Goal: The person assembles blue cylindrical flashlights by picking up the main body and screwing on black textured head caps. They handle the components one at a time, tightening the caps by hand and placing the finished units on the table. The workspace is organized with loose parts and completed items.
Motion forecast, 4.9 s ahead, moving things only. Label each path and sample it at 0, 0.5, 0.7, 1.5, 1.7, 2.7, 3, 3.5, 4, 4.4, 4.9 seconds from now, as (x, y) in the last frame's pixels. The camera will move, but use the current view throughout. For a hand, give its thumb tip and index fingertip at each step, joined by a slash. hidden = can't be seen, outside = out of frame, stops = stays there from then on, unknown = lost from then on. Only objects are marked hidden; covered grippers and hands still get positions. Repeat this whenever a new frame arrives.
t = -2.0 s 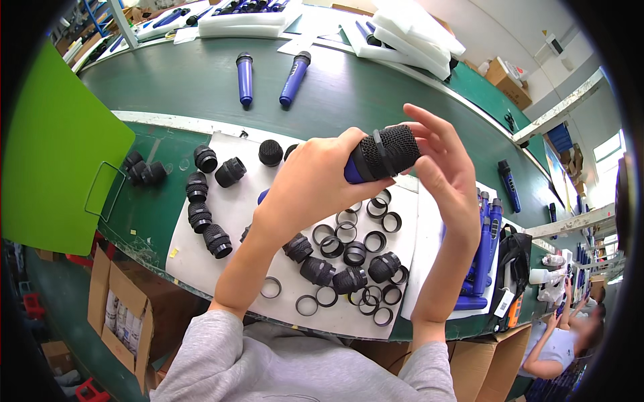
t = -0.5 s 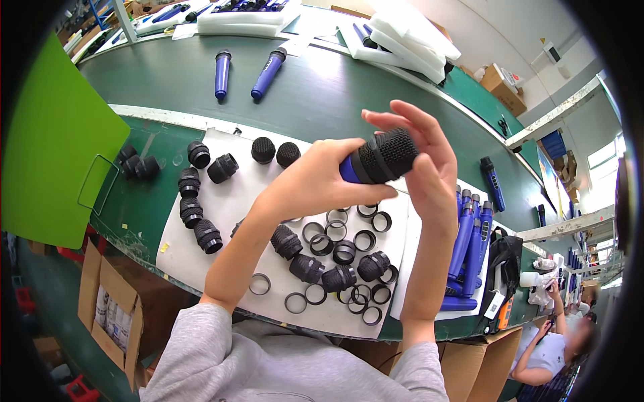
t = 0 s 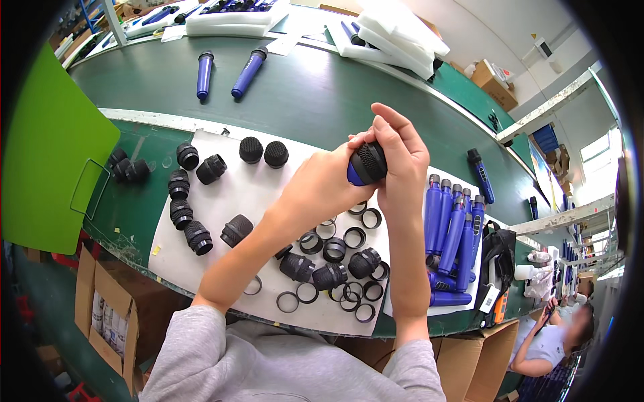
blue microphone body: (354, 175) (331, 215) (333, 213) (342, 211) (361, 174) (368, 186) (345, 209) (335, 221) (366, 178) (348, 215) (337, 207)
black mesh head cap: (370, 162) (386, 179) (388, 176) (391, 169) (379, 157) (390, 169) (393, 180) (392, 195) (383, 165) (392, 177) (390, 168)
left hand: (376, 191)/(367, 153) (383, 219)/(370, 214) (381, 212)/(370, 209) (382, 210)/(371, 205) (376, 188)/(367, 171) (381, 200)/(374, 180) (380, 218)/(373, 211) (366, 236)/(371, 224) (381, 193)/(369, 169) (382, 213)/(378, 200) (384, 204)/(377, 191)
right hand: (379, 123)/(372, 106) (395, 139)/(381, 104) (391, 130)/(382, 99) (389, 127)/(392, 95) (383, 120)/(394, 101) (394, 125)/(395, 103) (400, 139)/(399, 113) (396, 161)/(402, 136) (394, 121)/(394, 108) (391, 133)/(387, 102) (393, 125)/(389, 104)

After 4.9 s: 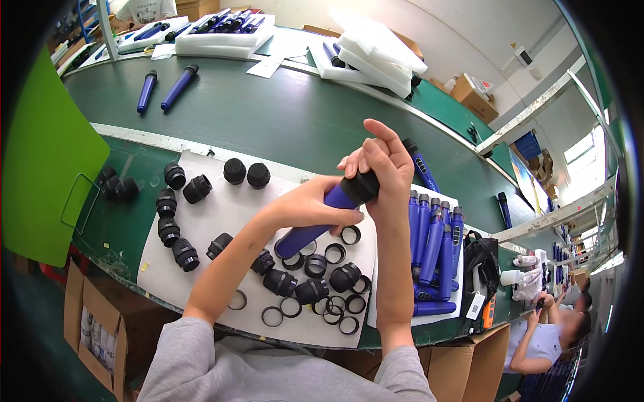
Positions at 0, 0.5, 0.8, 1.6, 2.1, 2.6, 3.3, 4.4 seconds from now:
blue microphone body: (314, 223) (334, 196) (306, 233) (346, 199) (333, 236) (340, 220) (350, 274) (340, 231)
black mesh head cap: (363, 185) (349, 181) (344, 195) (359, 185) (371, 196) (384, 183) (395, 192) (386, 184)
left hand: (359, 219)/(353, 207) (356, 209)/(347, 194) (357, 226)/(349, 221) (358, 213)/(350, 204) (368, 220)/(359, 221) (368, 200)/(356, 194) (371, 231)/(364, 212) (368, 240)/(350, 192)
right hand: (364, 144)/(361, 125) (366, 138)/(369, 130) (359, 145)/(359, 130) (358, 140)/(366, 132) (360, 147)/(356, 127) (373, 136)/(370, 128) (424, 144)/(382, 147) (447, 153)/(392, 121)

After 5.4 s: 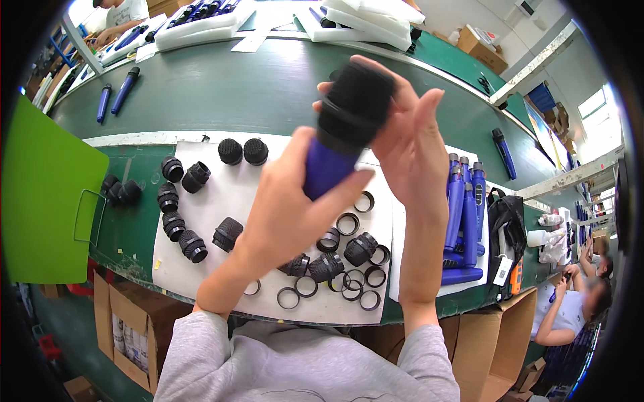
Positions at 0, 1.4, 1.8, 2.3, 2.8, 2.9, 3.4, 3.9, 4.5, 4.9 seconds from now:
blue microphone body: (324, 173) (389, 116) (328, 125) stops
black mesh head cap: (355, 104) (378, 90) (350, 88) stops
blue microphone body: (454, 209) (454, 209) (456, 202) (340, 183) (278, 203) (273, 209) (291, 207) (315, 167) (306, 179) (286, 190)
thin black ring: hidden (347, 191) (347, 191) (347, 191) (350, 178) (350, 173) (305, 197) (321, 158) (321, 165) (318, 166)
black mesh head cap: (360, 249) (360, 249) (360, 249) (360, 249) (360, 249) (360, 249) (360, 249) (360, 249) (426, 143) (355, 146)
left hand: (361, 169)/(336, 149) (335, 151)/(333, 142) (334, 149)/(335, 139) (369, 164)/(359, 155) (293, 172)/(304, 163) (296, 178)/(307, 170) (306, 222)/(298, 197) (330, 176)/(317, 150) (333, 187)/(328, 157) (339, 192)/(328, 150)
right hand: (440, 87)/(351, 62) (365, 125)/(381, 105) (442, 173)/(462, 166) (370, 132)/(387, 110) (345, 191)/(351, 168) (345, 181)/(352, 161) (310, 204)/(304, 179) (362, 207)/(354, 194) (429, 160)/(428, 120) (377, 155)/(365, 101)

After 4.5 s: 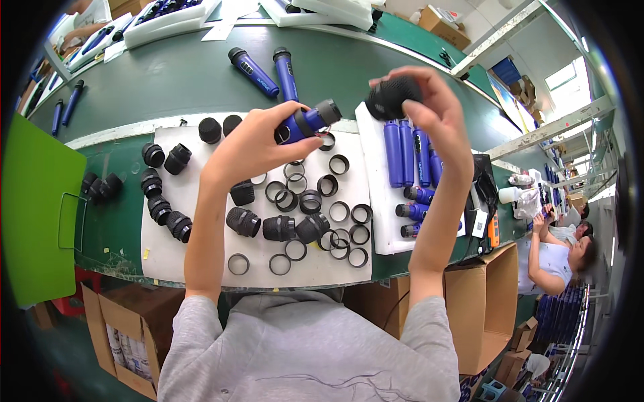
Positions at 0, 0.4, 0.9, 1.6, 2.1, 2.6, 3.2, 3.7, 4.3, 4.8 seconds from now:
blue microphone body: (299, 125) (279, 127) (278, 117) (275, 116) (281, 114) (291, 120) (288, 126) (299, 123) (292, 119) (305, 118)
thin black ring: (305, 123) (303, 121) (296, 111) (294, 113) (293, 111) (299, 118) (305, 121) (310, 121) hidden hidden
black mesh head cap: (392, 98) (336, 100) (323, 91) (318, 96) (316, 97) (320, 105) (327, 108) (329, 109) (329, 112) (330, 106)
left hand: (315, 144)/(308, 120) (322, 145)/(309, 111) (320, 135)/(297, 109) (321, 129)/(297, 101) (317, 126)/(293, 97) (319, 132)/(300, 103) (324, 139)/(303, 107) (326, 137)/(306, 114) (339, 143)/(321, 115) (330, 141)/(319, 131)
right hand: (397, 111)/(393, 81) (354, 104)/(341, 65) (336, 94)/(332, 58) (332, 96)/(330, 68) (325, 94)/(327, 73) (323, 103)/(335, 86) (337, 116)/(336, 86) (332, 105)/(339, 91) (327, 71)/(318, 47) (321, 71)/(323, 49)

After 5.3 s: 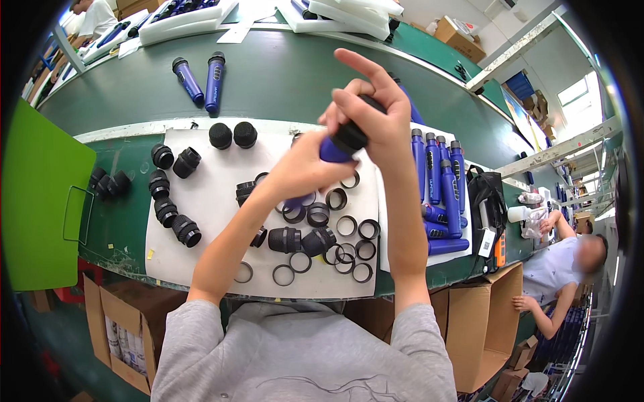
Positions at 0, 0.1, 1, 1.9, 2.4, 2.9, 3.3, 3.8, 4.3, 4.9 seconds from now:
blue microphone body: (324, 163) (323, 140) (308, 169) (333, 148) (311, 170) (316, 187) (318, 161) (315, 174) (317, 173) (326, 168)
black mesh head cap: (356, 129) (341, 117) (340, 125) (348, 125) (341, 129) (348, 139) (342, 125) (346, 130) (350, 128) (350, 123)
left hand: (351, 168)/(342, 162) (344, 155)/(333, 142) (348, 165)/(336, 159) (346, 152)/(331, 131) (348, 165)/(342, 151) (346, 181)/(347, 177) (339, 166)/(332, 157) (344, 176)/(335, 167) (346, 173)/(339, 159) (347, 160)/(338, 156)
right hand: (334, 97)/(327, 58) (325, 89)/(330, 56) (322, 92)/(320, 61) (328, 89)/(325, 60) (331, 87)/(329, 61) (331, 99)/(318, 65) (316, 91)/(319, 67) (323, 100)/(320, 66) (331, 94)/(323, 63) (323, 96)/(318, 66)

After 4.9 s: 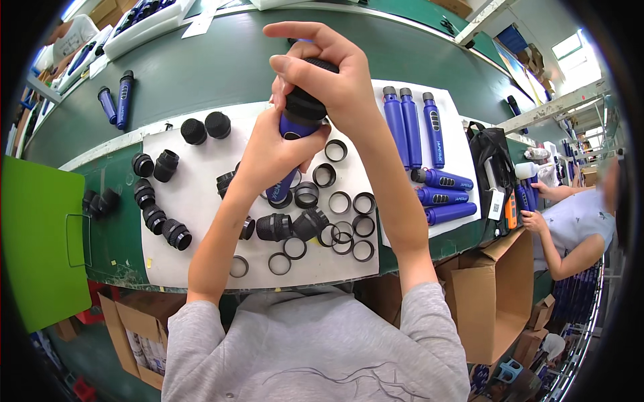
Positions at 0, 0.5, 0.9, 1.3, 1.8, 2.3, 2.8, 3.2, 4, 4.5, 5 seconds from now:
blue microphone body: (290, 149) (249, 113) (260, 52) (318, 34) (281, 56) stops
black mesh head cap: (310, 92) (205, 53) (229, 8) (316, 19) (278, 30) stops
blue microphone body: (396, 127) (396, 127) (396, 127) (396, 127) (389, 134) (231, 165) (80, 218) (122, 202) (123, 137) (170, 111) (147, 106)
thin black ring: hidden (323, 176) (323, 176) (323, 176) (323, 176) (323, 176) (323, 176) (336, 95) (230, 86) (191, 77) (212, 88)
black mesh head cap: (228, 185) (228, 185) (228, 185) (228, 185) (228, 185) (228, 185) (228, 185) (228, 185) (228, 185) (226, 193) (285, 73)
left hand: (324, 133)/(315, 131) (202, 68)/(245, 67) (214, 69)/(245, 61) (249, 79)/(268, 75) (251, 82)/(267, 76) (279, 82)/(292, 89) (256, 63)/(271, 87) (289, 87)/(286, 100) (287, 100)/(260, 75) (224, 76)/(215, 64) (268, 100)/(246, 80)
right hand: (275, 68)/(268, 37) (250, 85)/(271, 70) (272, 74)/(294, 70) (328, 56)/(345, 52) (380, 100)/(398, 89) (324, 80)/(339, 66) (342, 159)/(337, 130) (344, 112)/(347, 81) (287, 65)/(283, 71) (229, 212)/(221, 183) (291, 74)/(292, 52)

